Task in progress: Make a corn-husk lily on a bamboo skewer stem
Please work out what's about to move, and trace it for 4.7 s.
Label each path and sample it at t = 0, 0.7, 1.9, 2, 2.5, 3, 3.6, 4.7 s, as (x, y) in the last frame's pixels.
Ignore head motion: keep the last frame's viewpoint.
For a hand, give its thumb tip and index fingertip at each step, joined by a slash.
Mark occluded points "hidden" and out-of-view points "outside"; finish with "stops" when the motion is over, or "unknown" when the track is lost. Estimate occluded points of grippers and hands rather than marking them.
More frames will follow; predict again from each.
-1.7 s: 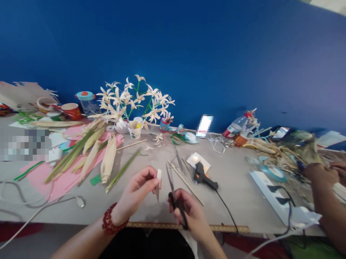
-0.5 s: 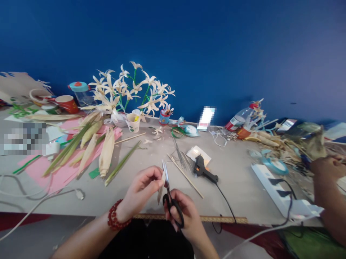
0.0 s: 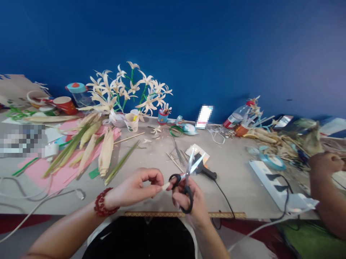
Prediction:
black-handled scissors: (185, 178) (185, 176) (168, 192) (168, 192) (170, 191) (167, 189) (175, 185) (166, 192)
pale corn-husk piece: (165, 186) (156, 170) (149, 166) (149, 165) (148, 164) (150, 167) (151, 165) (153, 162)
left hand: (161, 187)/(159, 190) (162, 180)/(162, 182) (156, 170)/(158, 170) (157, 171)/(159, 170) (156, 170)/(159, 170) (157, 170)/(157, 171) (159, 172)/(158, 173) (158, 171)/(156, 175)
right hand: (172, 194)/(173, 185) (170, 179)/(173, 177) (163, 205)/(171, 203) (163, 206)/(172, 203) (164, 203)/(173, 202) (164, 201)/(164, 201) (168, 192)/(179, 194) (164, 208)/(166, 206)

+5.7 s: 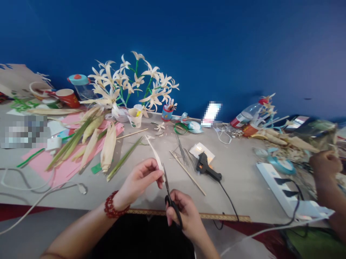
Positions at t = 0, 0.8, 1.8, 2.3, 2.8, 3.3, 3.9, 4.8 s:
black-handled scissors: (169, 194) (168, 196) (168, 196) (167, 197) (167, 195) (173, 189) (175, 170) (165, 192)
pale corn-husk piece: (159, 162) (159, 164) (161, 166) (161, 170) (160, 176) (157, 177) (158, 181) (158, 171)
left hand: (163, 170)/(159, 175) (163, 173)/(160, 179) (164, 178)/(157, 182) (163, 181)/(155, 183) (161, 182)/(154, 185) (160, 179)/(152, 181) (157, 180)/(160, 179) (159, 173)/(157, 178)
right hand: (166, 208)/(172, 208) (166, 210)/(172, 210) (167, 212)/(171, 211) (167, 213)/(171, 212) (168, 211)/(172, 211) (170, 196)/(176, 201) (161, 183)/(168, 177) (164, 209)/(166, 205)

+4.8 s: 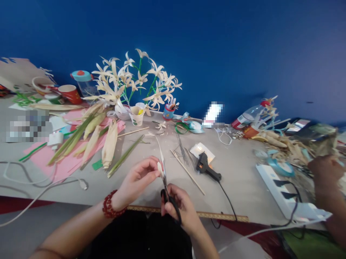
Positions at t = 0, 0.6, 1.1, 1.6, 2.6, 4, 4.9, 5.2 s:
black-handled scissors: (166, 190) (167, 190) (167, 189) (166, 189) (168, 192) (176, 172) (166, 187) (166, 187)
pale corn-husk piece: (160, 168) (162, 172) (162, 172) (160, 173) (158, 177) (162, 175) (159, 166) (159, 166)
left hand: (161, 171)/(158, 175) (163, 173)/(159, 178) (163, 173)/(158, 177) (161, 174)/(157, 177) (160, 178)/(155, 181) (165, 177)/(166, 170) (161, 168)/(157, 171) (162, 167)/(157, 171)
right hand: (165, 206)/(166, 203) (166, 204)/(168, 202) (167, 203)/(169, 202) (166, 202)/(169, 204) (166, 204)/(171, 203) (161, 182)/(172, 178) (165, 202)/(168, 196) (164, 201)/(167, 195)

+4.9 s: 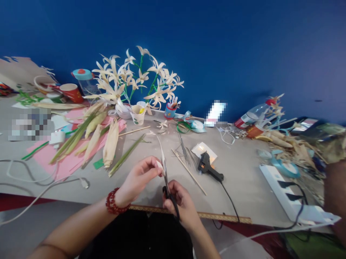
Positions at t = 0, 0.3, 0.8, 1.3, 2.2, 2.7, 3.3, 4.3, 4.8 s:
black-handled scissors: (167, 187) (167, 187) (167, 187) (166, 189) (167, 190) (168, 191) (175, 179) (168, 181) (168, 181)
pale corn-husk piece: (160, 166) (160, 166) (160, 165) (159, 166) (158, 167) (158, 168) (158, 168) (163, 169) (162, 160)
left hand: (162, 168)/(158, 172) (162, 168)/(158, 171) (162, 167)/(158, 170) (162, 167)/(158, 170) (160, 169)/(155, 171) (160, 170)/(156, 173) (160, 168)/(157, 171) (159, 172)/(160, 166) (160, 158)/(161, 162)
right hand: (165, 203)/(169, 196) (165, 202)/(168, 196) (164, 201)/(169, 197) (163, 201)/(170, 199) (161, 204)/(172, 201) (163, 204)/(172, 201) (178, 187)/(181, 180) (165, 172)/(166, 165) (164, 159)/(165, 162)

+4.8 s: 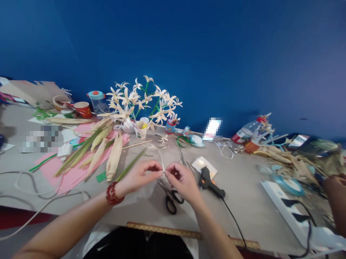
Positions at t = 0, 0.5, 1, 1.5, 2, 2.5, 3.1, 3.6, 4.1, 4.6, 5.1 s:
left hand: (162, 171)/(162, 175) (158, 168)/(158, 171) (160, 170)/(161, 173) (161, 170)/(160, 175) (161, 170)/(161, 173) (160, 169)/(161, 170) (157, 168)/(157, 172) stops
right hand: (165, 172)/(166, 176) (164, 171)/(165, 176) (165, 171)/(166, 176) (165, 171)/(166, 176) (165, 170)/(166, 175) (166, 171)/(166, 174) (172, 167)/(170, 170) (165, 169)/(163, 171) (164, 169)/(163, 171) (165, 168)/(164, 171) (167, 168)/(166, 171)

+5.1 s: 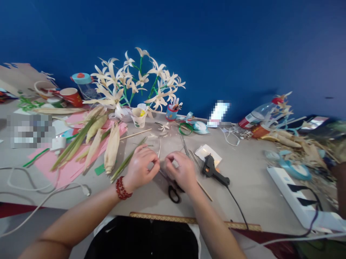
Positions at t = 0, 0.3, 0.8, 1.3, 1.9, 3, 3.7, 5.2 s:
pale corn-husk piece: (161, 162) (162, 160) (162, 159) (163, 159) (158, 163) (165, 163) (151, 155) (163, 161)
left hand: (157, 161)/(157, 165) (157, 160)/(157, 165) (157, 160)/(156, 165) (157, 160)/(156, 165) (156, 161)/(154, 166) (160, 164)/(162, 159) (153, 158)/(155, 158) (159, 161)/(160, 165)
right hand: (169, 159)/(168, 162) (166, 160)/(165, 160) (165, 160)/(164, 159) (165, 161)/(164, 160) (165, 166)/(159, 164) (167, 164)/(165, 165) (170, 162)/(170, 166) (166, 163)/(167, 162)

